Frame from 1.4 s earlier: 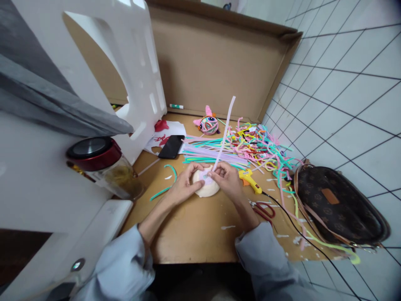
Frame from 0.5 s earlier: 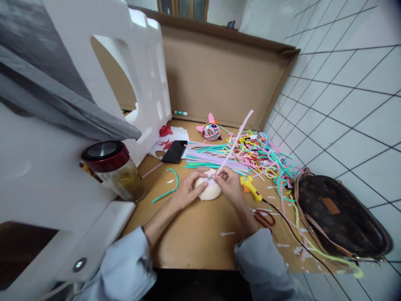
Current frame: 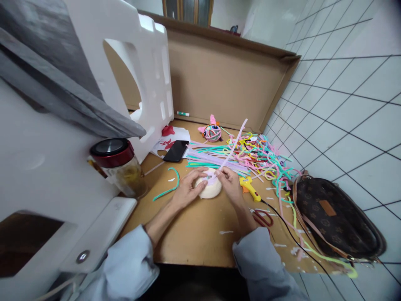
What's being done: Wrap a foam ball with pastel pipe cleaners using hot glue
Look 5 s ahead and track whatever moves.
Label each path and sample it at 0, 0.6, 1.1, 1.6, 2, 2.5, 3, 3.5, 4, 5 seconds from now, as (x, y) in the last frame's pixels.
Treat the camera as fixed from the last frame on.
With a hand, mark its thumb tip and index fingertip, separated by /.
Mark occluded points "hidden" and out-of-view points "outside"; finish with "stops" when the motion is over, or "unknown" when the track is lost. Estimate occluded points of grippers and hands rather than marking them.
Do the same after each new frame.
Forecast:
lavender pipe cleaner strand: (234, 146) (234, 144) (232, 140) (233, 141) (235, 142) (234, 140) (243, 152) (247, 155) (220, 171) (207, 193)
left hand: (207, 182)/(207, 178) (206, 181)/(205, 176) (207, 182)/(203, 175) (208, 184)/(205, 173) (210, 183)/(206, 171) (211, 181)/(204, 170) (204, 176)/(203, 176) (203, 177)/(204, 175) (210, 185)/(205, 174) (207, 186)/(208, 171)
right hand: (216, 172)/(217, 178) (216, 172)/(217, 178) (216, 172)/(216, 178) (216, 173)/(218, 179) (216, 174)/(218, 179) (216, 174)/(218, 179) (211, 176)/(213, 178) (211, 176)/(214, 182) (209, 183)/(207, 184) (255, 221)/(253, 215)

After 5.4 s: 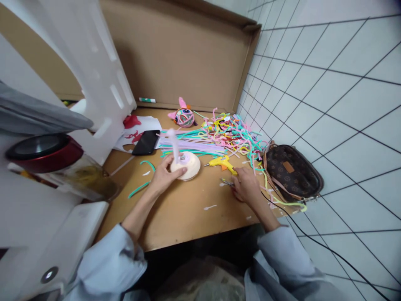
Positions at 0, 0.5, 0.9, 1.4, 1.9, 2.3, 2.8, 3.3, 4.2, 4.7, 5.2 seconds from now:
lavender pipe cleaner strand: (175, 147) (165, 146) (152, 170) (133, 191) (132, 199) (122, 203) (125, 211) (127, 215) (124, 210) (129, 208) (143, 193)
yellow hot glue gun: (224, 163) (223, 161) (211, 141) (204, 149) (203, 150) (203, 150) (203, 150) (204, 151) (205, 151) (205, 151) (225, 163)
right hand: (233, 176)/(231, 174) (224, 166)/(228, 165) (212, 151)/(217, 145) (207, 156)/(209, 151) (208, 156)/(209, 153) (209, 156)/(209, 153) (208, 156)/(208, 154) (209, 156)/(209, 153) (209, 157)/(209, 155) (208, 158)/(210, 156) (224, 169)/(229, 167)

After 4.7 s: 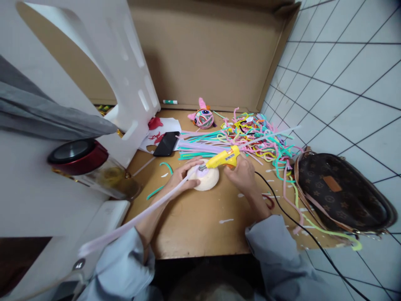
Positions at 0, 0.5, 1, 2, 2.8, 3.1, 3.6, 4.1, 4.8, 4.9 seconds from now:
lavender pipe cleaner strand: (145, 212) (159, 198) (200, 200) (231, 135) (215, 127) (211, 126) (206, 127) (209, 127) stops
yellow hot glue gun: (224, 157) (245, 171) (251, 180) stops
left hand: (201, 183)/(203, 164) (201, 182)/(204, 163) (205, 183)/(207, 165) (205, 184)/(207, 166) (206, 184)/(206, 166) (206, 183)/(206, 166) (202, 172)/(205, 166) stops
right hand: (226, 165)/(229, 162) (244, 178)/(251, 175) (209, 191)/(209, 174) (212, 165)/(212, 167) (212, 167)/(210, 169) (211, 167)/(209, 170) stops

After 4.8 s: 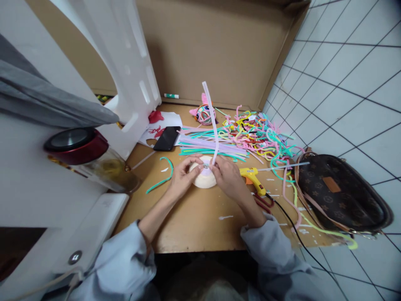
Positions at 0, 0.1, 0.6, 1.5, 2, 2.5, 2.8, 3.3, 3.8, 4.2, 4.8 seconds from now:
lavender pipe cleaner strand: (214, 122) (213, 122) (221, 125) (226, 125) (240, 137) (222, 130) (215, 129) (211, 131) stops
left hand: (203, 166)/(201, 164) (202, 166)/(202, 166) (208, 176)/(206, 165) (201, 167)/(206, 165) (203, 167)/(204, 165) (204, 167)/(205, 165) (204, 168)/(206, 166) (205, 168)/(206, 166) (206, 169)/(206, 166) (203, 168)/(207, 166) (205, 171)/(207, 167)

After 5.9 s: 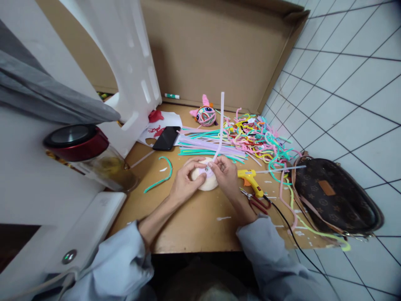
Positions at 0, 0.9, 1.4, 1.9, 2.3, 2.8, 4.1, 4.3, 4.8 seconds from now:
lavender pipe cleaner strand: (222, 130) (221, 130) (227, 134) (229, 136) (233, 137) (235, 137) (238, 137) (241, 140) (251, 152)
left hand: (206, 174)/(207, 169) (204, 174)/(204, 169) (202, 173)/(204, 168) (202, 172)/(199, 168) (201, 176)/(202, 166) (201, 176)/(208, 167) (200, 182)/(205, 160) (199, 182)/(204, 160) (199, 184)/(208, 162)
right hand: (209, 164)/(214, 170) (209, 166)/(213, 168) (208, 169)/(214, 170) (208, 169)/(213, 172) (209, 168)/(215, 172) (210, 167)/(215, 172) (224, 162)/(223, 165) (243, 171)/(241, 171) (225, 179)/(225, 164)

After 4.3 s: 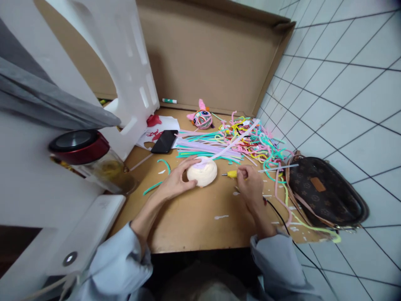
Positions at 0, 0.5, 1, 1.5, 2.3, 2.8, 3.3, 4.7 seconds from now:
lavender pipe cleaner strand: (235, 141) (245, 152) (237, 154) (241, 159) (239, 158) (240, 155) (240, 153) (243, 162)
left hand: (196, 182)/(201, 161) (196, 185)/(204, 163) (198, 184)/(206, 163) (196, 184)/(205, 162) (197, 184)/(205, 162) (198, 184)/(205, 161) (199, 185)/(206, 160) (205, 186)/(203, 166)
right hand: (238, 171)/(237, 170) (221, 178)/(220, 164) (203, 173)/(202, 163) (203, 172)/(201, 165) (204, 173)/(201, 164) (206, 171)/(202, 167) (205, 171)/(201, 165) (207, 172)/(201, 161)

